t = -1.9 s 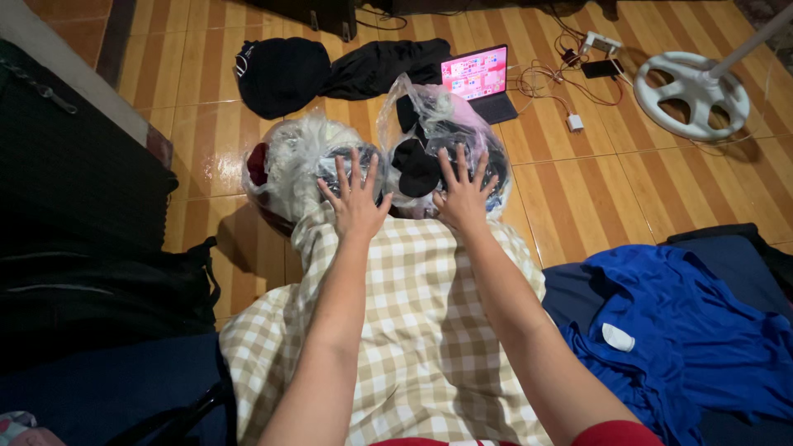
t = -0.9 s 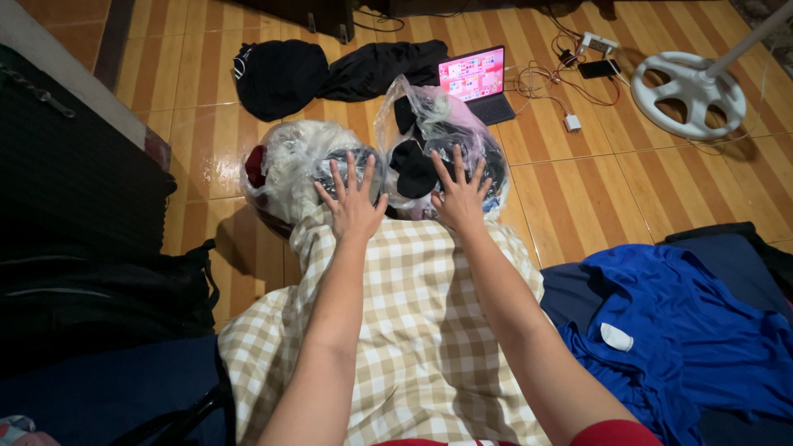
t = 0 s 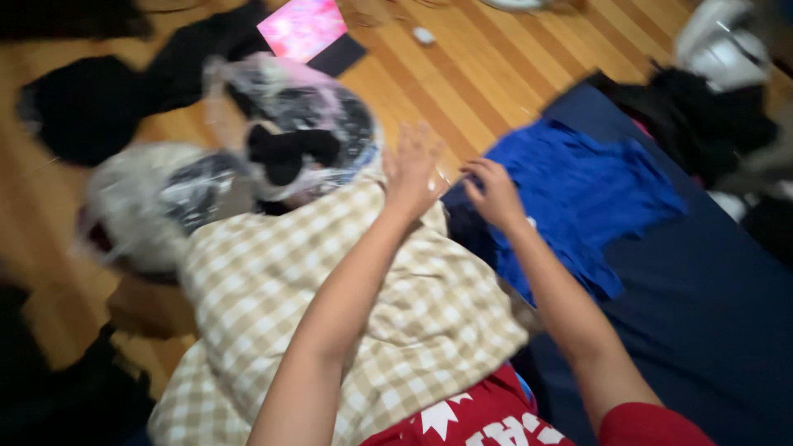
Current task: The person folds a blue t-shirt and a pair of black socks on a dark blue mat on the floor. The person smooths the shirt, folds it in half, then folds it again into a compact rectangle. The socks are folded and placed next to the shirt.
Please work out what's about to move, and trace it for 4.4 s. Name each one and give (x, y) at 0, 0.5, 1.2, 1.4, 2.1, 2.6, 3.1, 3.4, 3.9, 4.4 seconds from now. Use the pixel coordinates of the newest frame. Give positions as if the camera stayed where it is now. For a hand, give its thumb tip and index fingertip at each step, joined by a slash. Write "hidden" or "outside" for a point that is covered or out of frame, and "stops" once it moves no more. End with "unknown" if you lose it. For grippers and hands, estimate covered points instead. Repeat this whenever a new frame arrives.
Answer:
blue t-shirt: (580, 201) (562, 196) (584, 205) (597, 191) (616, 167) (669, 269) (655, 226) (636, 215) (584, 231) (585, 247)
left hand: (442, 184)/(438, 146) (517, 239)/(518, 223) (500, 183)/(514, 179) (486, 177)/(491, 154) (685, 169)/(636, 181) (667, 185)/(655, 182) (642, 151)/(626, 160) (573, 159)/(569, 145) (548, 222)/(556, 217) (521, 276)/(536, 250)
right hand: (468, 184)/(465, 170) (575, 248)/(581, 239) (634, 185)/(629, 179) (651, 172)/(646, 164) (593, 174)/(596, 164) (726, 178)/(737, 136) (750, 224)/(747, 192) (709, 134)/(763, 89) (562, 275)/(559, 257) (566, 235)/(580, 206)

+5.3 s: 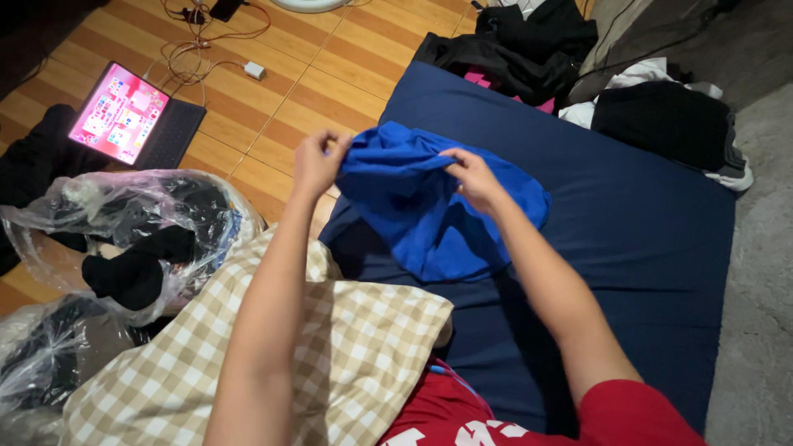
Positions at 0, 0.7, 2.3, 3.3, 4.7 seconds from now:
blue t-shirt: (436, 204) (445, 197) (517, 15) (473, 167) (505, 72)
left hand: (349, 139)/(339, 146) (375, 136)/(372, 132) outside (312, 174)/(322, 179) outside
right hand: (443, 166)/(439, 160) (448, 155)/(448, 147) (762, 58)/(751, 47) (610, 230)/(618, 218) (766, 114)/(780, 99)

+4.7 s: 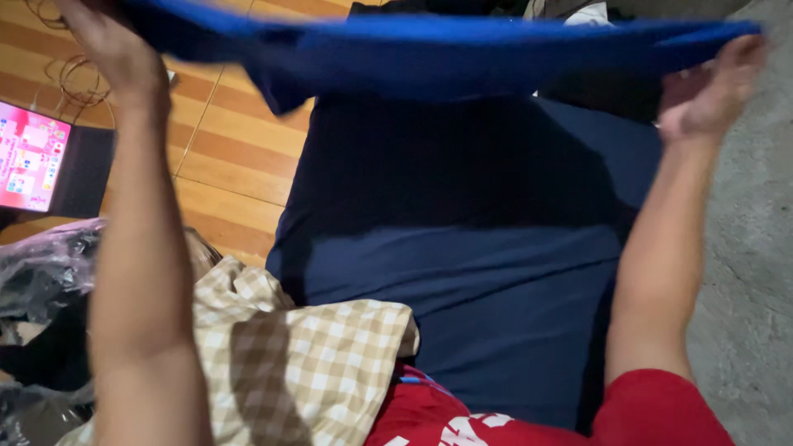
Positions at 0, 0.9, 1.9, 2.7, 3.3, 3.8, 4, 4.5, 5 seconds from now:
blue t-shirt: (434, 56) (421, 153) (413, 161) (408, 158) (407, 157) (419, 153) (419, 155) (420, 166) (410, 167)
left hand: (110, 4)/outside (253, 183)/(263, 179) (258, 230)/(253, 223) (320, 213)/(296, 184) (351, 234)/(343, 191) (320, 232)/(321, 212) (297, 235)/(305, 216) (332, 214)/(323, 193) (391, 196)/(388, 143)
right hand: (713, 64)/(727, 45) (575, 167)/(577, 172) (552, 216)/(568, 196) (338, 175)/(335, 170) (419, 181)/(417, 166) (525, 221)/(522, 208) (532, 216)/(526, 208) (527, 147)/(528, 144) (521, 112)/(526, 108)

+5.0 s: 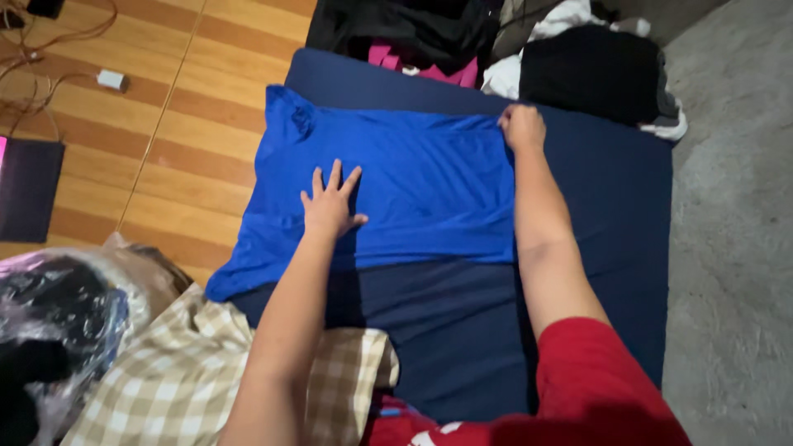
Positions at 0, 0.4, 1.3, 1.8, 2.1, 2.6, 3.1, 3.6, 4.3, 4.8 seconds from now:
blue t-shirt: (384, 188) (391, 186) (382, 204) (396, 205) (378, 205) (375, 217) (386, 220) (389, 210) (377, 215) (395, 209)
left hand: (365, 224)/(359, 168) (363, 226)/(357, 167) (216, 148)/(211, 143) (258, 135)/(237, 121) (222, 135)/(211, 114) (221, 243)/(188, 238) (227, 200)/(217, 192) (198, 174)/(194, 167) (282, 225)/(281, 215) (361, 239)/(352, 194)
right hand: (500, 125)/(505, 120) (536, 90)/(537, 101) (283, 123)/(290, 106) (321, 173)/(303, 139) (489, 139)/(479, 113) (523, 193)/(521, 178) (517, 162)/(521, 146) (538, 139)/(542, 136) (396, 188)/(397, 183) (525, 162)/(557, 159)

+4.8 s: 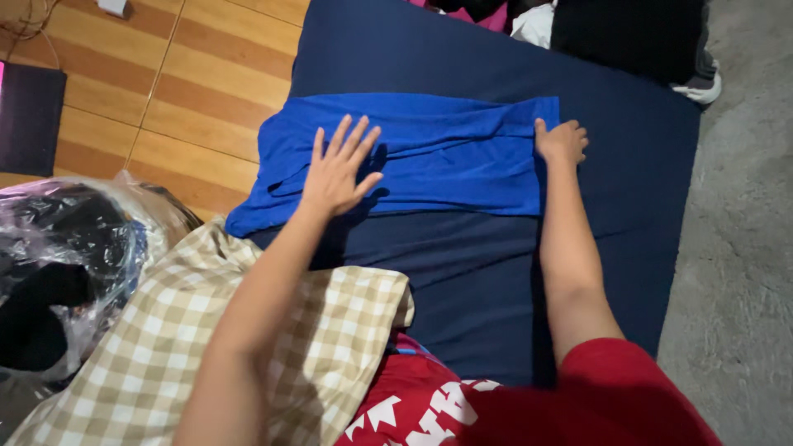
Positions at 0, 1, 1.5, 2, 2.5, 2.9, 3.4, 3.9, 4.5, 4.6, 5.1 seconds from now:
blue t-shirt: (409, 155) (417, 153) (446, 162) (382, 158) (376, 162) (374, 160) (377, 158) (384, 163) (375, 158) (368, 161) (331, 173)
left hand: (377, 176)/(370, 130) (392, 190)/(379, 144) (409, 200)/(400, 155) (322, 130)/(325, 127) (322, 164)/(304, 135) (439, 211)/(446, 187) (454, 212)/(449, 200) (309, 110)/(302, 105) (475, 203)/(447, 173) (457, 182)/(436, 165) (295, 194)/(292, 195)
right hand: (539, 119)/(571, 118) (569, 130)/(576, 118) (601, 134)/(613, 121) (349, 163)/(369, 103) (339, 161)/(336, 124) (450, 108)/(466, 104) (458, 104)/(465, 105) (454, 139)/(460, 142) (449, 137)/(456, 115) (436, 128)/(447, 100) (326, 126)/(326, 103)

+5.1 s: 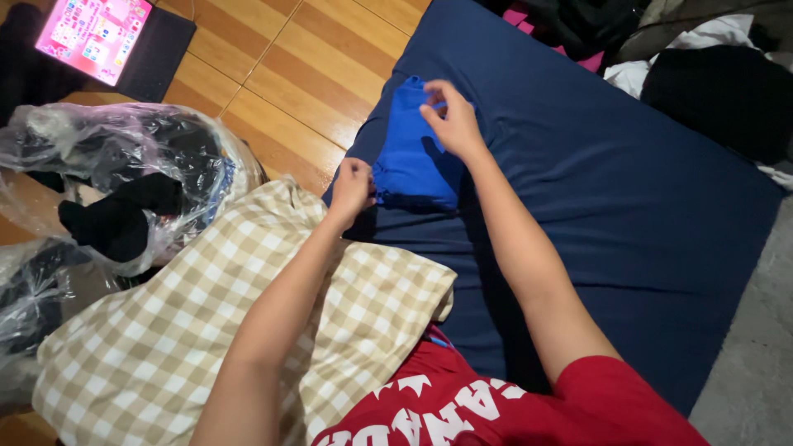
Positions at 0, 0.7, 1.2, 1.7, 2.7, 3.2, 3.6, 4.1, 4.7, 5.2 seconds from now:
blue t-shirt: (421, 149) (421, 147) (426, 138) (432, 93) (501, 68) (513, 75) stops
left hand: (377, 164)/(372, 165) (381, 196)/(377, 189) (381, 179)/(396, 162) (364, 73)/(364, 64) (431, 47)/(415, 26) (394, 139)/(378, 107) (473, 211)/(481, 170) (468, 125)/(471, 79) (300, 96)/(269, 41) (82, 223)/(13, 209)
right hand: (425, 108)/(431, 87) (402, 119)/(409, 90) (427, 212)/(413, 160) (500, 77)/(488, 66) (567, 71)/(571, 77) (403, 181)/(417, 137) (474, 98)/(496, 64) (473, 126)/(493, 90) (387, 90)/(406, 41) (159, 168)/(115, 125)

